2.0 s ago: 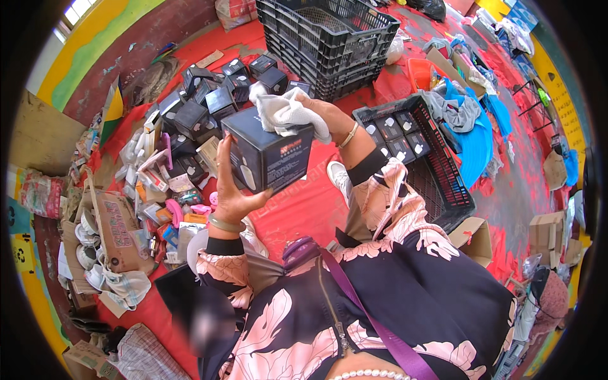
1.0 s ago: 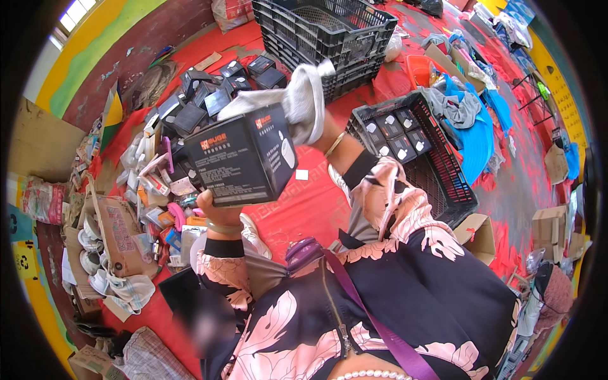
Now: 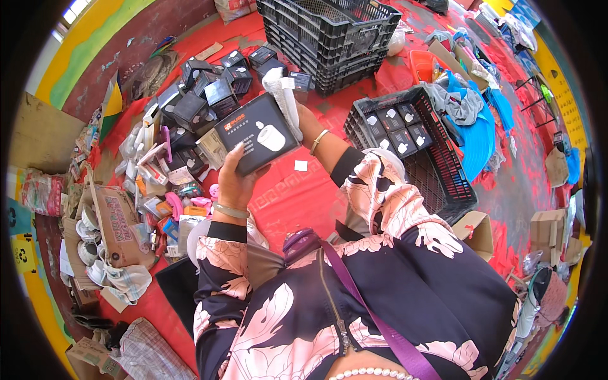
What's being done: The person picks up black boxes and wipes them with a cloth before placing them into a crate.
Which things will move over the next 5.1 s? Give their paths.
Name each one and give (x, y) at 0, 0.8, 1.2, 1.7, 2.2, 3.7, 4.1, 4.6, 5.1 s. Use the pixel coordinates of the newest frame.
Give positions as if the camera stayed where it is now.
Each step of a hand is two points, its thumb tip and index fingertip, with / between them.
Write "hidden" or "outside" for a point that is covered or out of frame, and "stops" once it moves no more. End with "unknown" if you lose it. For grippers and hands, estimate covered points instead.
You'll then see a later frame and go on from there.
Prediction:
black product box: (257, 134) (233, 129) (231, 133) (222, 122) (236, 142) (197, 126) (211, 126) (268, 129) (274, 138)
white cloth: (283, 97) (270, 116) (256, 77) (231, 148) (221, 65) (343, 57) (246, 103) (299, 109) (303, 109)
left hand: (235, 148)/(248, 139) (204, 150)/(233, 125) (213, 143)/(238, 122) (198, 150)/(225, 128) (216, 144)/(232, 126) (188, 151)/(211, 120) (203, 148)/(232, 119) (233, 144)/(253, 140) (236, 144)/(261, 135)
right hand: (279, 107)/(269, 106) (270, 98)/(254, 103) (251, 119)/(248, 90) (247, 176)/(227, 169) (226, 125)/(212, 104) (384, 38)/(360, 31) (250, 77)/(228, 68) (303, 83)/(287, 99) (303, 80)/(295, 92)

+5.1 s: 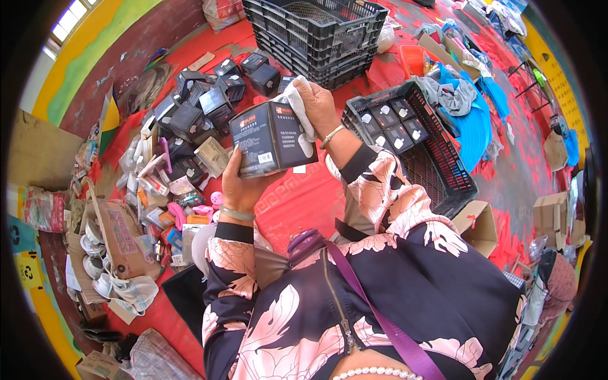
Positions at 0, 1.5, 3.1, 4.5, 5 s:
black product box: (272, 140) (262, 147) (244, 139) (240, 132) (264, 128)
white cloth: (299, 109) (267, 89) (299, 90) (282, 165) (304, 149)
left hand: (235, 147)/(258, 137) (231, 148)/(252, 139) (214, 156)/(247, 134) (205, 159)/(237, 129) (230, 150)/(251, 124)
right hand: (297, 80)/(290, 93) (272, 86)/(271, 80) (304, 71)/(301, 68) (280, 131)/(274, 131) (287, 167)/(318, 100)

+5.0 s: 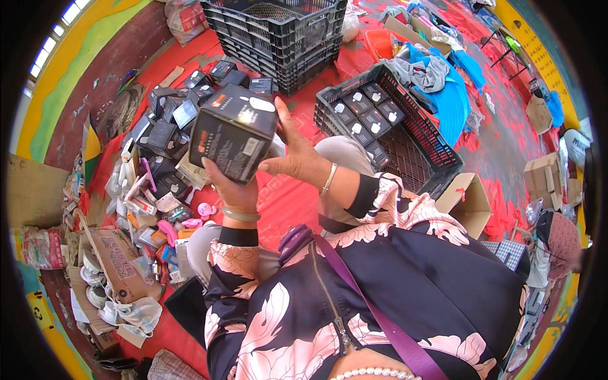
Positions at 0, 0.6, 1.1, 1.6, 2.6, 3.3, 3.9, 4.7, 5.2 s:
black product box: (234, 133) (270, 126) (361, 85) (402, 147) hidden hidden hidden (394, 142) (394, 142)
white cloth: (275, 147) (220, 125) (276, 139) (270, 150) (267, 152) (254, 159) (285, 156) (251, 156) (245, 149)
black product box: (161, 137) (161, 137) (161, 137) (161, 137) (161, 137) (161, 137) (161, 137) (163, 129) (178, 139)
left hand: (203, 160)/(221, 132) (264, 157)/(243, 130) (237, 136)/(246, 123) (228, 147)/(240, 140) (228, 154)/(241, 143) (257, 213)/(254, 216) (296, 239)/(291, 240) (178, 144)/(155, 129) (192, 152)/(174, 133)
right hand: (260, 168)/(282, 97) (308, 149)/(283, 79) (377, 93)/(375, 58) (399, 154)/(413, 130) (291, 148)/(265, 122) (254, 160)/(245, 159) (287, 157)/(280, 152) (261, 152)/(253, 149) (257, 146)/(245, 141)

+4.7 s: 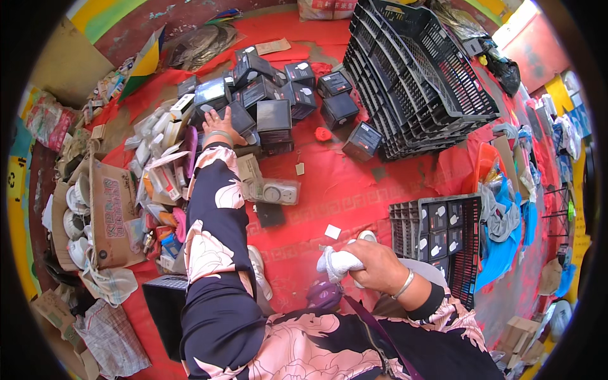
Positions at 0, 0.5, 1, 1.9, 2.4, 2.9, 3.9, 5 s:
white cloth: (338, 263) (339, 255) (361, 224) (295, 250) (401, 171) (308, 183) (295, 265) (363, 193)
black product box: (237, 119) (249, 144) (278, 222) (312, 305) (299, 280) (287, 264) (235, 233) (300, 266)
left hand: (243, 142)/(226, 105) (254, 162)/(246, 127) (282, 218)/(254, 192) (309, 291)/(266, 240) (272, 285)/(247, 227) (257, 253)/(275, 236) (201, 243)/(239, 208) (234, 259)/(285, 228)
right hand: (351, 267)/(345, 257) (354, 261)/(344, 246) (384, 223)/(377, 204) (317, 274)/(298, 231) (432, 158)/(407, 151) (326, 199)/(306, 181) (302, 279)/(292, 264) (380, 154)/(370, 157)

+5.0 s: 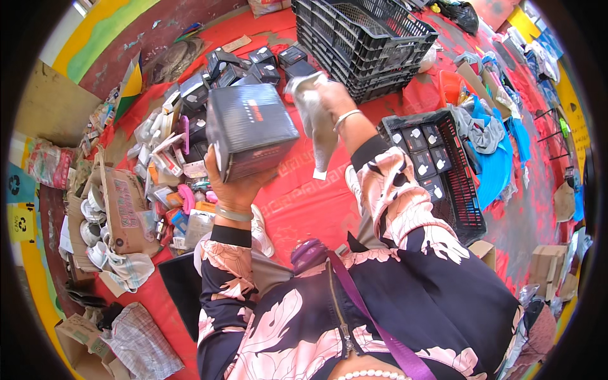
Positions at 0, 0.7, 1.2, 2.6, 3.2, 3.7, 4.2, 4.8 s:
white cloth: (315, 114) (239, 138) (260, 129) (277, 130) (300, 123) (292, 164) (298, 92) (321, 86)
black product box: (251, 131) (231, 138) (213, 135) (262, 146) (270, 136) (268, 139) (272, 136) (265, 140)
left hand: (211, 148)/(246, 127) (216, 151)/(237, 135) (185, 152)/(209, 128) (278, 164)/(251, 129) (282, 163)/(260, 121) (218, 138)/(233, 129) (222, 150)/(255, 132) (214, 153)/(256, 126)
right hand: (315, 78)/(313, 86) (250, 159)/(235, 141) (265, 150)/(251, 136) (271, 138)/(262, 130) (296, 102)/(279, 112) (293, 111)/(271, 120) (294, 115)/(287, 116) (330, 122)/(307, 94)

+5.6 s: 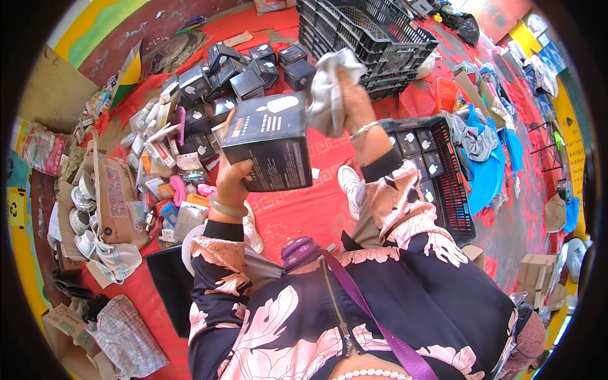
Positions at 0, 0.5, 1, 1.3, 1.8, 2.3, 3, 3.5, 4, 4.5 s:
white cloth: (332, 90) (272, 118) (344, 90) (277, 105) (249, 127) (297, 124) (245, 121) (306, 83) (283, 159) (300, 87)
black product box: (269, 142) (291, 168) (273, 146) (274, 151) (234, 136) (201, 125) (217, 120) (258, 134) (281, 115) (269, 126)
left hand: (246, 162)/(239, 115) (293, 183)/(276, 136) (258, 172)/(236, 114) (262, 169)/(238, 116) (227, 147)/(235, 132) (165, 146)/(190, 123) (196, 146)/(229, 121) (208, 151)/(231, 131) (245, 138)/(240, 106) (222, 128)/(255, 130)
right hand: (341, 67)/(326, 76) (267, 143)/(259, 104) (344, 80)/(343, 76) (280, 114)/(271, 104) (255, 176)/(236, 144) (296, 142)/(297, 138) (256, 150)/(246, 122) (302, 84)/(287, 92) (310, 91)/(294, 95) (291, 101)/(295, 87)

